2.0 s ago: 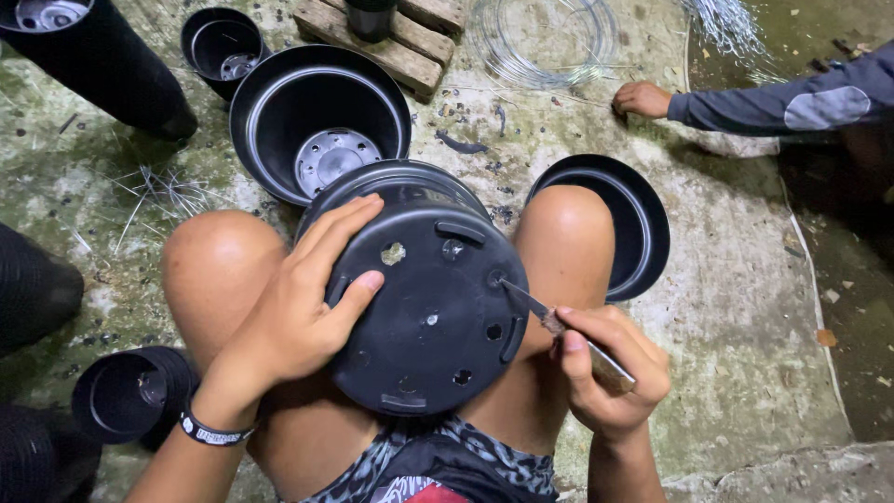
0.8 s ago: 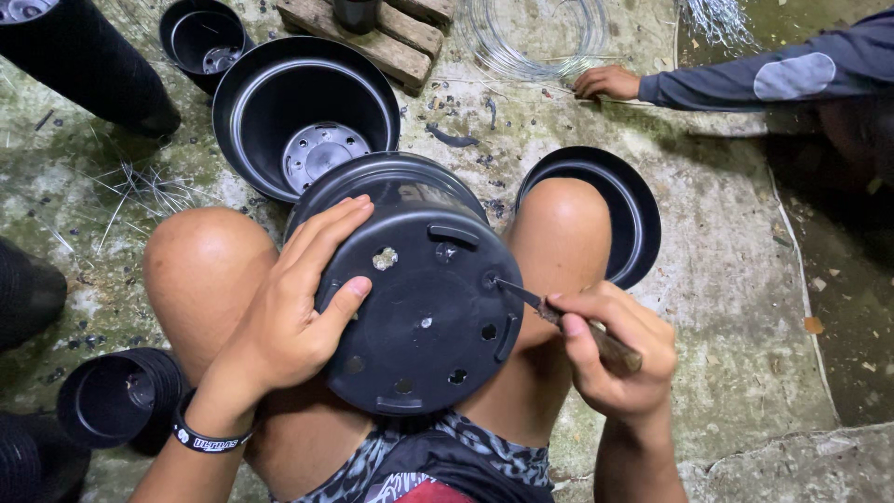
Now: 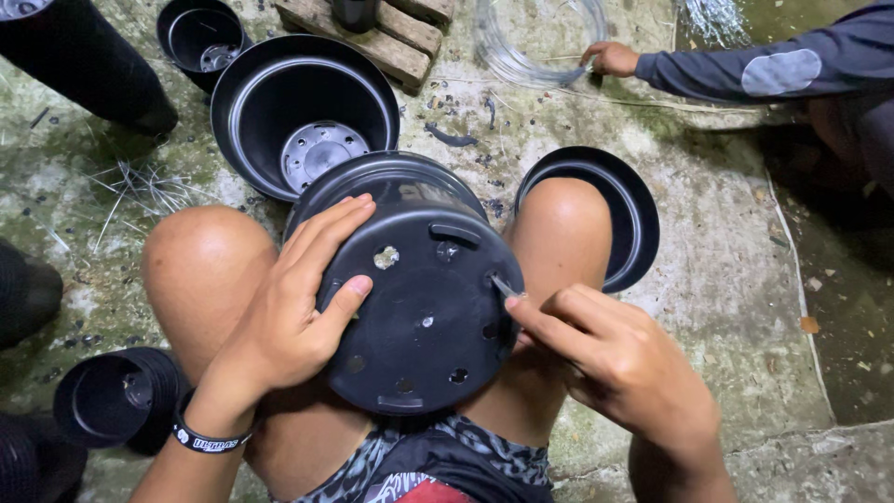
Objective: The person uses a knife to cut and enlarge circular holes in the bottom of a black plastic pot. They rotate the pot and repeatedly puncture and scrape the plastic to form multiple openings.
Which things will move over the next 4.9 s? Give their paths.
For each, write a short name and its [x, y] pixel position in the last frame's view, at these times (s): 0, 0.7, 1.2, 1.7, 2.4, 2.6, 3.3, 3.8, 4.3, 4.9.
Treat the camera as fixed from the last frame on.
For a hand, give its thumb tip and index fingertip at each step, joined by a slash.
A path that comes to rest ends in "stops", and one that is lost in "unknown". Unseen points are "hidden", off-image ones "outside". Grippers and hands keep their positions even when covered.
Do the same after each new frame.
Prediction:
small knife with wooden handle: [534, 316] [564, 287] [561, 261] [557, 304] [556, 314] [541, 321] [527, 275] [542, 300] [541, 308] [561, 298]
right hand: [533, 353]/[508, 300] [569, 288]/[554, 276] [579, 240]/[548, 254] [577, 301]/[550, 289] [560, 312]/[550, 292] [529, 340]/[522, 304] [509, 283]/[511, 280] [536, 312]/[534, 298] [534, 310]/[532, 303] [569, 300]/[557, 286]

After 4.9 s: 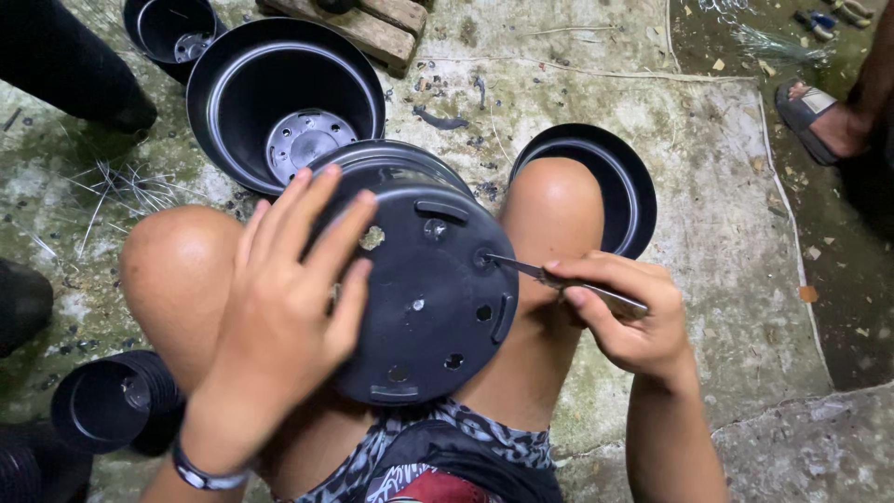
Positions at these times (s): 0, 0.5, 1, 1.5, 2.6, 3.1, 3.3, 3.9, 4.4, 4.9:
small knife with wooden handle: [562, 282] [588, 299] [577, 298] [563, 313] [570, 298] [569, 302] [571, 303] [568, 298] [555, 315] [553, 317]
left hand: [360, 269]/[365, 198] [485, 299]/[492, 257] [479, 269]/[481, 263] [433, 235]/[426, 175] [425, 242]/[422, 183] [424, 242]/[423, 182] [425, 242]/[421, 182] [398, 243]/[439, 187] [410, 229]/[435, 189] [409, 228]/[434, 188]
right hand: [570, 284]/[558, 269] [594, 293]/[584, 277] [582, 297]/[577, 276] [571, 300]/[561, 287] [574, 286]/[568, 272] [587, 283]/[572, 276] [584, 284]/[569, 276] [560, 279]/[559, 281] [562, 296]/[560, 298] [563, 304]/[559, 301]

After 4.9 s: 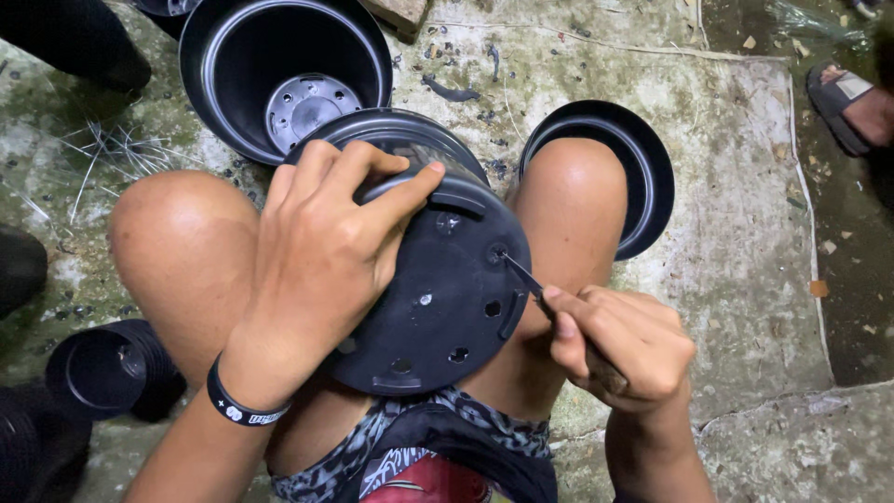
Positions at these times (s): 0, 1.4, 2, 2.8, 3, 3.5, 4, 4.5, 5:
large black plastic pot: [408, 258] [397, 266] [389, 261] [367, 258] [364, 248] [369, 250] [377, 254] [387, 255] [391, 255]
small knife with wooden handle: [555, 312] [561, 302] [558, 316] [535, 321] [529, 309] [524, 322] [526, 329] [534, 334] [526, 331]
left hand: [406, 209]/[436, 166] [396, 221]/[422, 176] [398, 272]/[432, 216] [397, 284]/[425, 230] [396, 283]/[424, 229] [394, 277]/[424, 223] [399, 271]/[427, 223] [403, 272]/[431, 225] [407, 270]/[436, 223]
right hand: [566, 299]/[563, 294] [574, 318]/[579, 299] [586, 381]/[544, 291] [543, 357]/[535, 296] [530, 350]/[523, 286] [529, 340]/[526, 295] [530, 345]/[529, 302] [540, 341]/[533, 310] [531, 341]/[523, 320]

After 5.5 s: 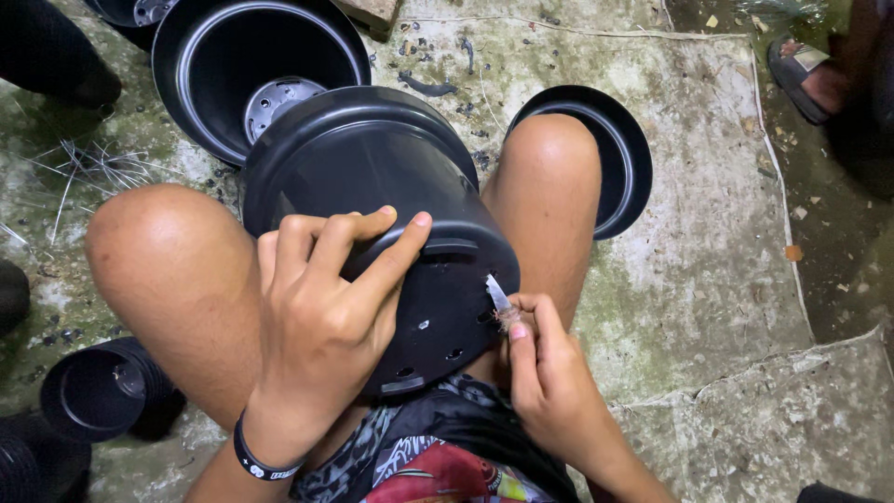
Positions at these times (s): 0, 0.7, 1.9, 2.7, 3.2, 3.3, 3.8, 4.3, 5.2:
large black plastic pot: [383, 245] [384, 243] [410, 263] [418, 263] [414, 256] [409, 253] stops
small knife with wooden handle: [510, 317] [508, 313] [540, 323] [529, 209] [495, 275] [495, 274] [486, 270] [476, 277] [488, 268]
left hand: [397, 271]/[425, 219] [398, 266]/[425, 215] [471, 239]/[496, 223] [408, 249]/[432, 226] [397, 225]/[420, 195] [401, 233]/[426, 196] [408, 240]/[426, 212] [406, 221]/[407, 204] [407, 249]/[417, 188]
right hand: [514, 322]/[503, 310] [513, 318]/[503, 312] [549, 328]/[542, 303] [537, 213]/[522, 194] [503, 284]/[501, 260] [503, 281]/[502, 258] [491, 276]/[489, 254] [477, 283]/[478, 257] [481, 279]/[480, 248]

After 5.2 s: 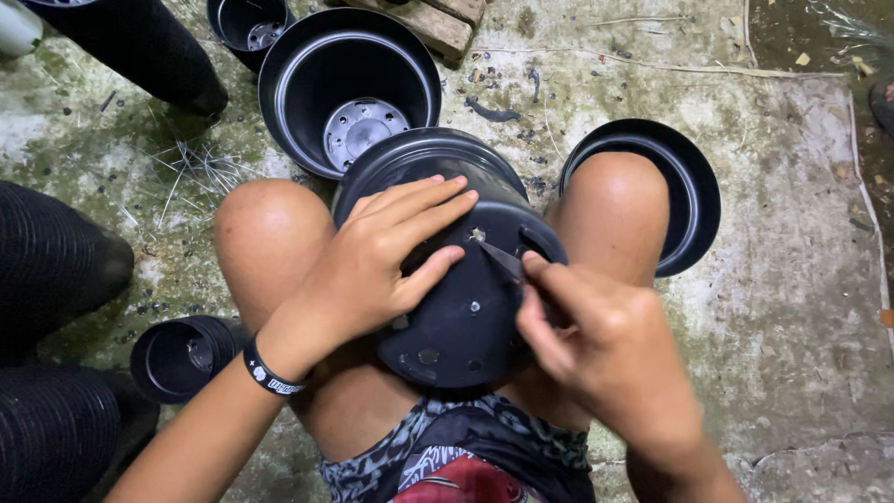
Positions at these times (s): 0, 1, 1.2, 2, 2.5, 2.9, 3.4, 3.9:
large black plastic pot: [451, 261] [448, 256] [447, 258] [445, 261] [457, 280] [470, 262] [461, 247] [435, 246]
small knife with wooden handle: [528, 281] [507, 297] [489, 279] [495, 284] [474, 266] [458, 306] [465, 334] [464, 346]
left hand: [454, 256]/[468, 200] [446, 243]/[465, 203] [445, 247]/[465, 205] [443, 264]/[449, 189] [420, 250]/[418, 193] [418, 307]/[373, 264] [437, 340]/[369, 287] [433, 339]/[366, 289]
right hand: [520, 291]/[522, 260] [498, 295]/[505, 273] [486, 281]/[490, 260] [492, 290]/[497, 273] [473, 270]/[474, 244] [460, 314]/[444, 267] [469, 371]/[465, 320] [459, 346]/[459, 311]

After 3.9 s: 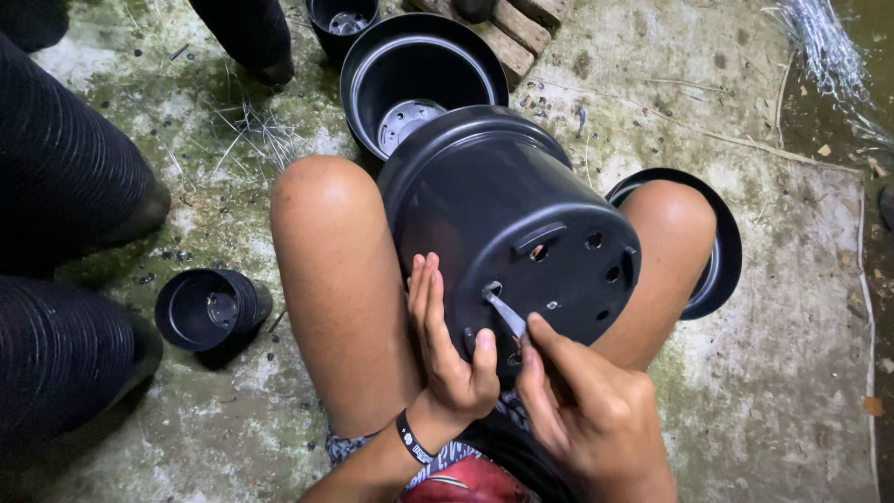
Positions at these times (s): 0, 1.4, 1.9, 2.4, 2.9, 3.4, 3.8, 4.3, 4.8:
large black plastic pot: [506, 245] [534, 266] [522, 264] [540, 264] [555, 216] [539, 206] stops
small knife with wooden handle: [527, 340] [499, 341] [493, 342] [499, 343] [548, 320] [566, 337] [572, 343] [554, 333] [548, 352]
left hand: [484, 332]/[433, 271] [547, 276]/[612, 185] [579, 263]/[605, 208] [591, 267]/[619, 234] [549, 178]/[587, 99] [511, 203]/[535, 110] [505, 206]/[528, 113] [502, 207]/[526, 113] [498, 214]/[523, 125]
right hand: [521, 339]/[529, 307] [504, 350]/[506, 321] [492, 352]/[497, 321] [500, 353]/[504, 324] [548, 333]/[550, 303] [565, 345]/[568, 317] [565, 341]/[567, 317] [555, 336]/[549, 319] [553, 355]/[549, 330]

